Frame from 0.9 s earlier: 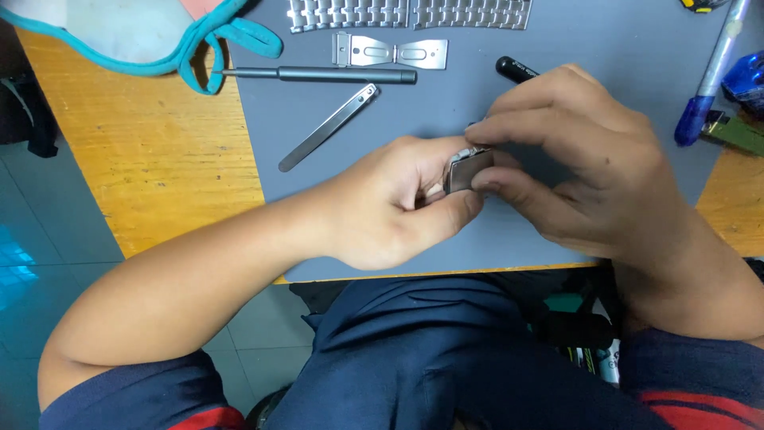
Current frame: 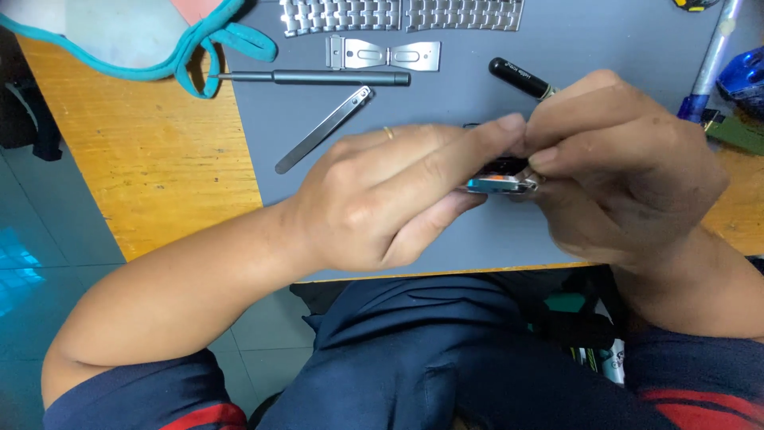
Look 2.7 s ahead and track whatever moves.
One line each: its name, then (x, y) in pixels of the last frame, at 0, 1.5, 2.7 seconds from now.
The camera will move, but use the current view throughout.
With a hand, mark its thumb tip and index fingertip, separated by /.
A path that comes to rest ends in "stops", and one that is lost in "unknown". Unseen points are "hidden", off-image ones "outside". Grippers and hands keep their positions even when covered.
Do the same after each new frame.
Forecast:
metal watch case with dark face: (499, 180) (497, 148) (409, 65)
left hand: (473, 191)/(501, 131) (480, 178)/(496, 162) (385, 59)/(380, 78)
right hand: (533, 169)/(548, 162) (516, 158)/(505, 142) (469, 159)/(456, 124)

